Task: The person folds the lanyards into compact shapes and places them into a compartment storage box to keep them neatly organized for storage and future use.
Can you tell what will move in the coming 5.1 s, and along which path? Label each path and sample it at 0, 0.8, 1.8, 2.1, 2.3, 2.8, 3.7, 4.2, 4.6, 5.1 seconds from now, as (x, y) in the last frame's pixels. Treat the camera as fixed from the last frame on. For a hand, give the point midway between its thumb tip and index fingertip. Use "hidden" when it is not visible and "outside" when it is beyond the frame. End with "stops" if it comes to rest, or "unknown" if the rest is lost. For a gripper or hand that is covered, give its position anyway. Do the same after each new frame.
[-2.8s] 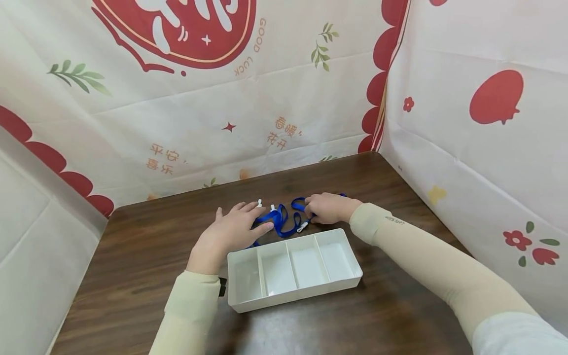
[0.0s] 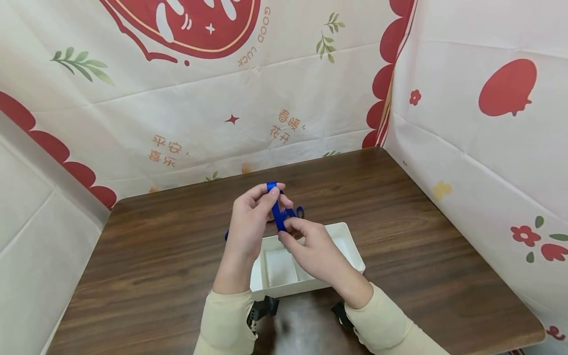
blue lanyard with white clip: (278, 209) (264, 201) (266, 212) (268, 211) (269, 213) (265, 203) (269, 210) stops
left hand: (290, 187) (272, 170) (270, 183) (278, 183) (276, 186) (270, 176) (278, 179) stops
right hand: (287, 235) (282, 235) (277, 246) (279, 245) (281, 243) (287, 233) (283, 228) (283, 225) (280, 224) (280, 229)

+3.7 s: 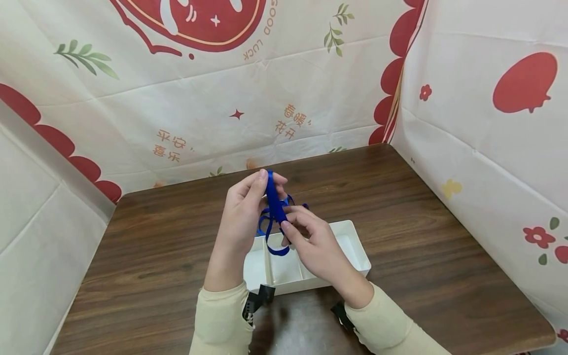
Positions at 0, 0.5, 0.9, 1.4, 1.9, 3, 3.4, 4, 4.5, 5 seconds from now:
left hand: (284, 177) (285, 176) (284, 180) (286, 178) (278, 173) (290, 177) (291, 177) (294, 179) (294, 179) (298, 185)
right hand: (289, 227) (289, 224) (285, 222) (285, 227) (288, 219) (290, 199) (288, 201) (293, 200) (294, 203) (288, 206)

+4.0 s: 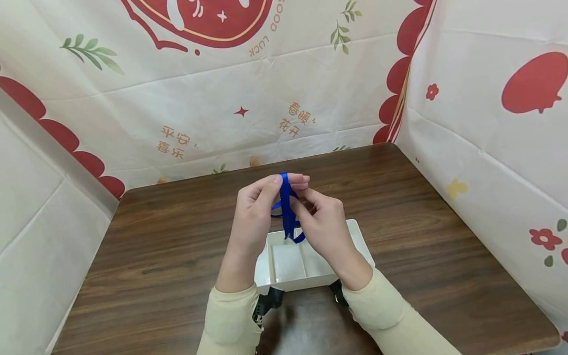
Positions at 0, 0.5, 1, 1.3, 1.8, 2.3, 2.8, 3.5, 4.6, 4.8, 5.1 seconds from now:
left hand: (301, 178) (301, 177) (305, 184) (306, 186) (300, 191) (311, 209) (312, 212) (305, 194) (311, 197) stops
right hand: (298, 198) (300, 201) (294, 204) (296, 200) (304, 194) (304, 190) (298, 191) (309, 203) stops

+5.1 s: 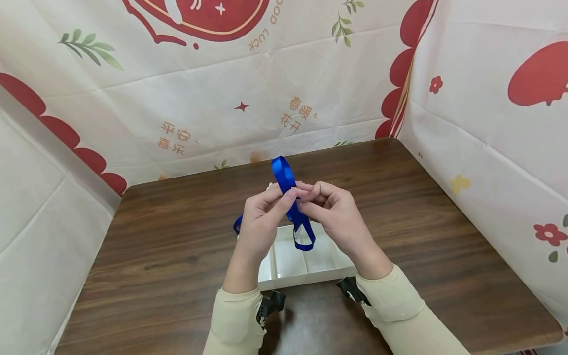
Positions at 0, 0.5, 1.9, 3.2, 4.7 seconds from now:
left hand: (311, 193) (314, 195) (308, 189) (314, 200) (300, 186)
right hand: (311, 203) (312, 204) (306, 190) (315, 182) (302, 197)

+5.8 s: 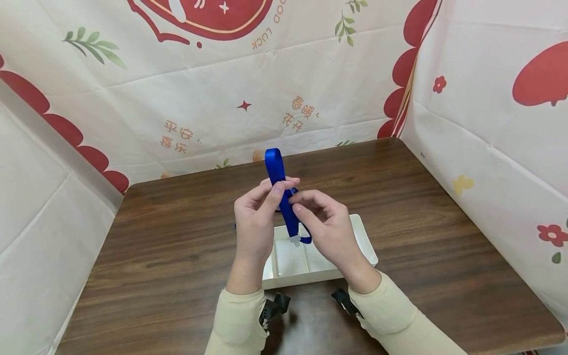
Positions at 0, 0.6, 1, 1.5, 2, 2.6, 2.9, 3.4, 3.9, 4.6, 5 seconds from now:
blue lanyard with white clip: (285, 197) (269, 191) (256, 185) (261, 191) (266, 193) (263, 192) (258, 189) (255, 186) stops
left hand: (297, 183) (274, 168) (262, 165) (265, 169) (271, 167) (266, 164) (259, 162) (256, 163) stops
right hand: (301, 203) (301, 226) (300, 248) (296, 256) (312, 257) (314, 252) (311, 250) (314, 242) (311, 247) (307, 243) (310, 247)

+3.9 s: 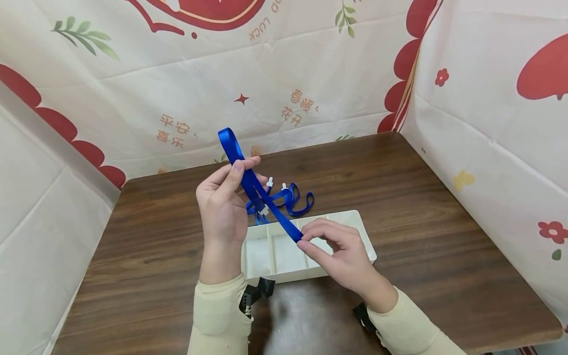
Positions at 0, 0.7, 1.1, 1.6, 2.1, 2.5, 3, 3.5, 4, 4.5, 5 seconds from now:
right hand: (309, 245) (306, 241) (309, 245) (322, 236) (302, 255) (303, 250) (306, 249) (320, 218) (309, 254) (305, 257) (303, 249)

